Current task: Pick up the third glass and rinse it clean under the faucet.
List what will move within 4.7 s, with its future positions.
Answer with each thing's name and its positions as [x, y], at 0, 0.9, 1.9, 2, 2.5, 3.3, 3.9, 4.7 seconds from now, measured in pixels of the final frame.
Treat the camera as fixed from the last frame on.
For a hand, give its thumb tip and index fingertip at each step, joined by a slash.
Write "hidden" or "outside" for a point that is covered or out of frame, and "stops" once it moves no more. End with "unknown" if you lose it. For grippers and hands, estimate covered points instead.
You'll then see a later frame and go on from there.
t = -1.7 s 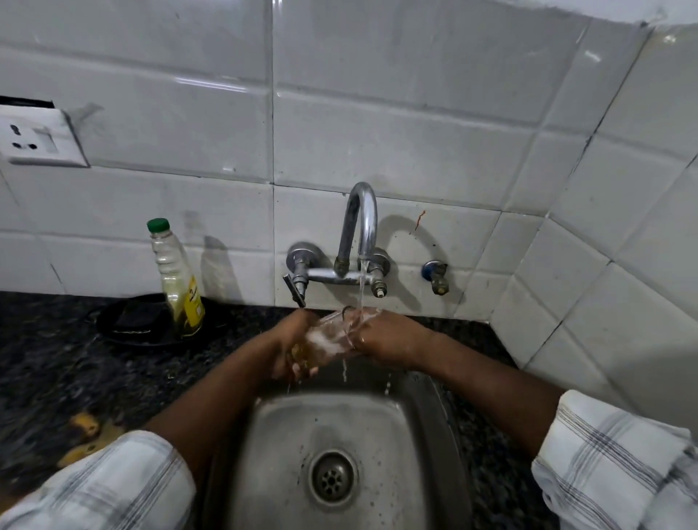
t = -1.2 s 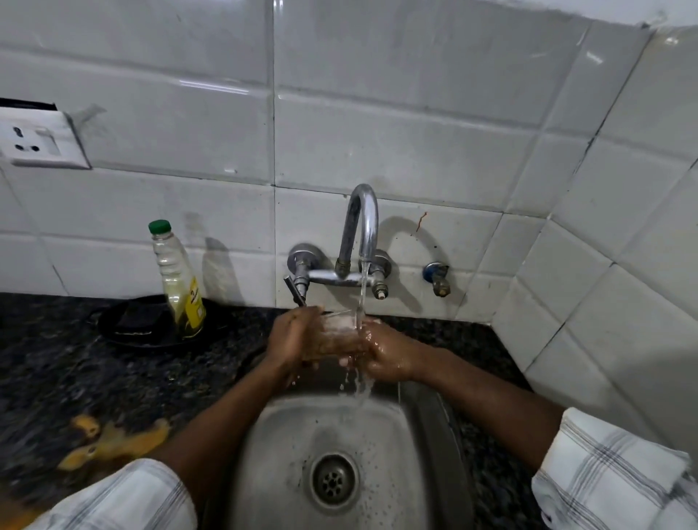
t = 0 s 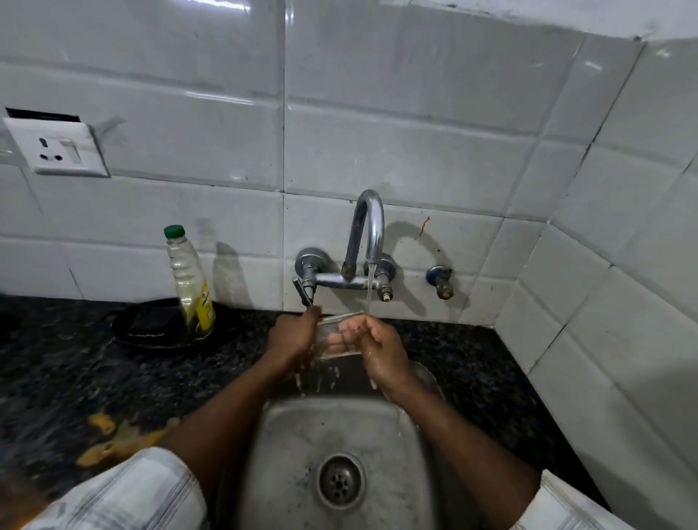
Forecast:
clear drinking glass: [338, 335] [337, 328] [342, 332] [343, 323] [341, 328] [349, 324] [346, 327] [350, 336]
left hand: [318, 307]/[321, 333] [324, 302]/[321, 314] [325, 301]/[327, 327] [327, 299]/[326, 311] [322, 302]/[328, 321] [341, 290]/[340, 315] [360, 304]/[353, 312] [353, 294]/[349, 316]
right hand: [353, 321]/[343, 335] [361, 312]/[345, 321] [363, 311]/[352, 321] [366, 307]/[353, 316] [352, 317]/[347, 320] [346, 352]/[346, 306] [345, 362]/[351, 318] [340, 353]/[353, 314]

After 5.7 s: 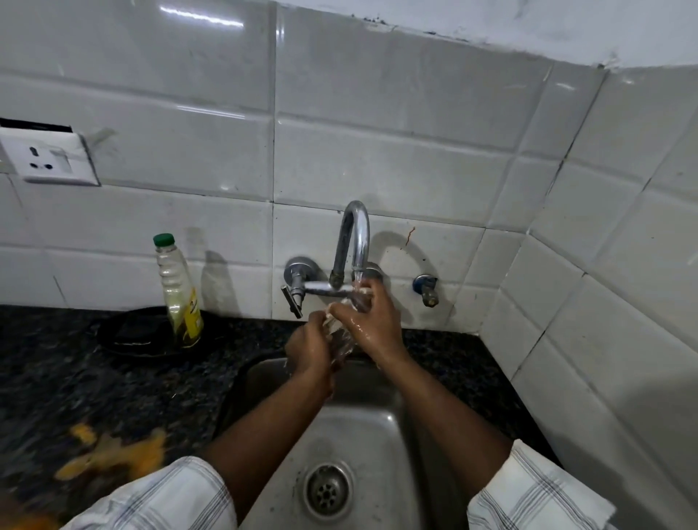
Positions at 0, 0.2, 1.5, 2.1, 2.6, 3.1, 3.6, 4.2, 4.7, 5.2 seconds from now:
clear drinking glass: [339, 333] [334, 320] [336, 328] [350, 345] [341, 327] [340, 341] [317, 337] [341, 347] [366, 345] [340, 361]
left hand: [322, 312]/[332, 322] [313, 290]/[315, 291] [345, 308]/[340, 309] [309, 297]/[327, 336] [326, 311]/[344, 325] [356, 300]/[346, 296] [302, 316]/[304, 335] [322, 341]/[333, 365] [373, 292]/[360, 300] [299, 284]/[290, 295]
right hand: [330, 303]/[348, 289] [335, 299]/[336, 300] [334, 370]/[337, 336] [327, 352]/[351, 309] [328, 316]/[354, 313] [340, 337]/[327, 341] [318, 319]/[321, 330] [328, 325]/[342, 326] [380, 326]/[365, 335] [315, 350]/[329, 335]

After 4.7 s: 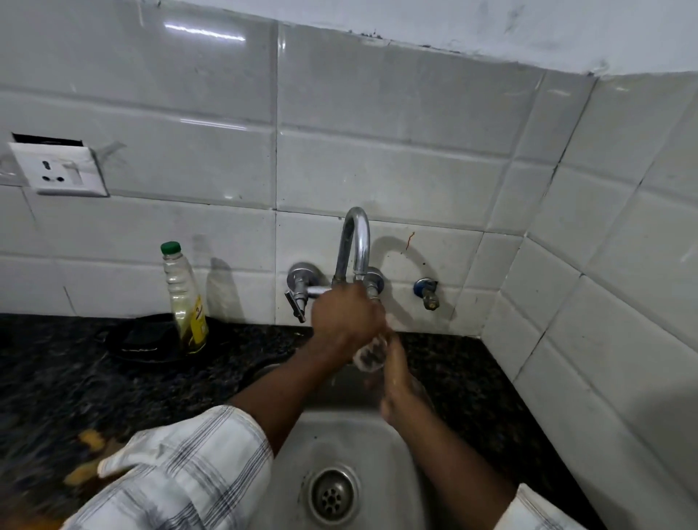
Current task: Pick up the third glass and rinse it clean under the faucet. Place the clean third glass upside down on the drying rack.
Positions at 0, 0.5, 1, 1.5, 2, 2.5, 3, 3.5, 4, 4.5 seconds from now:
clear drinking glass: [369, 348] [343, 363] [355, 338] [370, 357] [277, 350] [63, 325] outside outside outside outside
left hand: [374, 296]/[361, 303] [302, 288]/[293, 300] [329, 315]/[355, 333] [405, 326]/[365, 306] [220, 347]/[204, 365] outside outside outside outside outside
right hand: [382, 329]/[367, 338] [318, 352]/[332, 338] [348, 338]/[372, 315] [349, 367]/[357, 348] [254, 379]/[273, 332] [41, 349]/[83, 296] outside outside outside outside

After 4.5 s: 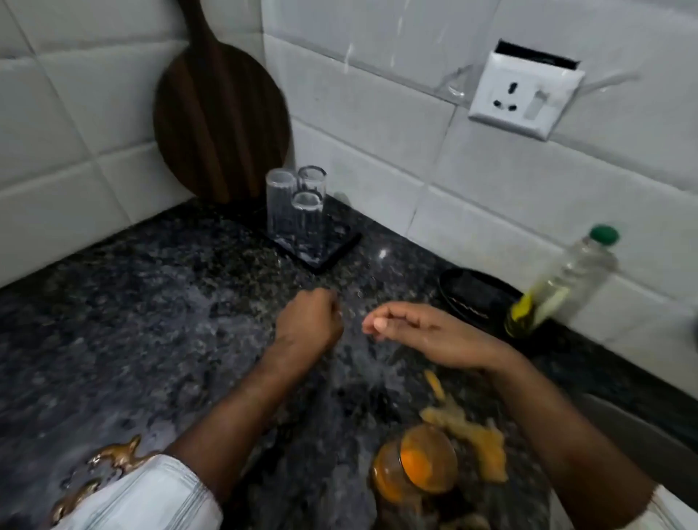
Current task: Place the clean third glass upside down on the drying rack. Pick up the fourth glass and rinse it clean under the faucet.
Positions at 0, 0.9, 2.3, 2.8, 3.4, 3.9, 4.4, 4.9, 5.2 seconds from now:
drinking glass with orange residue: [425, 460] [486, 484] outside outside outside outside outside outside outside
left hand: [336, 312]/[333, 312] [449, 430]/[442, 460] outside outside outside outside outside outside outside
right hand: [372, 324]/[363, 327] [481, 520]/[496, 454] outside outside outside outside outside outside outside

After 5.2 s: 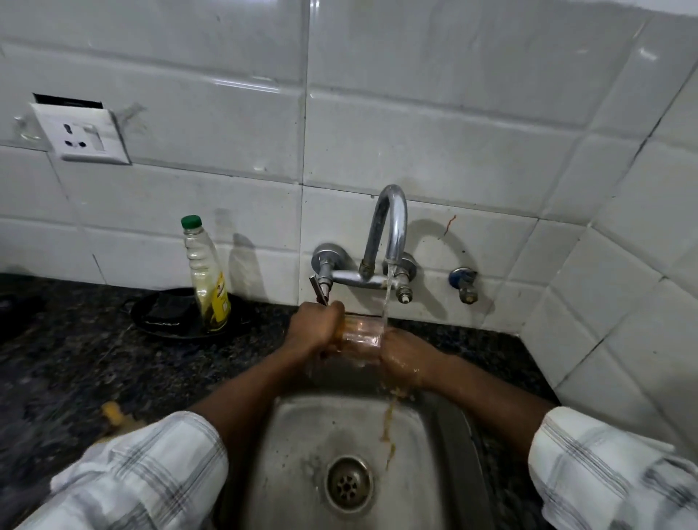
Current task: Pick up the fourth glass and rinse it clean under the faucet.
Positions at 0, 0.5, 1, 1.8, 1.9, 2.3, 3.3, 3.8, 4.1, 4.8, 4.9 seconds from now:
drinking glass with orange residue: [358, 337] [353, 327] [353, 329] [351, 331] [347, 329] [349, 335] [354, 330] [352, 320] [352, 322] [356, 324] [357, 327]
left hand: [341, 304]/[341, 327] [334, 289]/[337, 303] [335, 291]/[335, 314] [331, 294]/[335, 311] [327, 297]/[333, 314] [333, 307]/[338, 325] [335, 305]/[340, 322] [331, 278]/[339, 292] [332, 283]/[338, 299] [339, 291]/[343, 310] [338, 296]/[344, 315]
right hand: [359, 350]/[343, 335] [340, 357]/[327, 332] [359, 334]/[340, 327] [355, 352]/[329, 333] [360, 348]/[332, 335] [358, 351]/[338, 334] [366, 349]/[356, 344] [352, 341]/[331, 323] [359, 342]/[340, 332] [359, 350]/[343, 330] [354, 355]/[338, 336]

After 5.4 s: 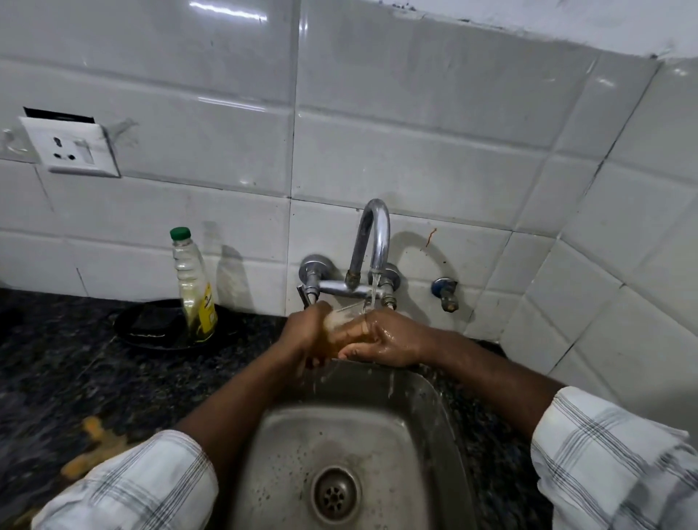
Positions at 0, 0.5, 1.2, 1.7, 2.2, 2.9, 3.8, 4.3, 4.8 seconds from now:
drinking glass with orange residue: [345, 330] [342, 323] [348, 333] [348, 328] [347, 327] [343, 331] [347, 313] [345, 325] [351, 327]
left hand: [326, 308]/[335, 329] [313, 298]/[321, 310] [323, 303]/[325, 322] [325, 301]/[329, 314] [327, 302]/[332, 325] [322, 300]/[330, 317] [326, 290]/[327, 299] [323, 298]/[330, 321] [320, 298]/[323, 322]
right hand: [341, 351]/[327, 341] [355, 309]/[341, 318] [365, 316]/[349, 326] [365, 308]/[353, 316] [363, 308]/[354, 316] [355, 311]/[350, 310] [364, 296]/[351, 299] [359, 308]/[350, 311] [346, 362]/[368, 297]

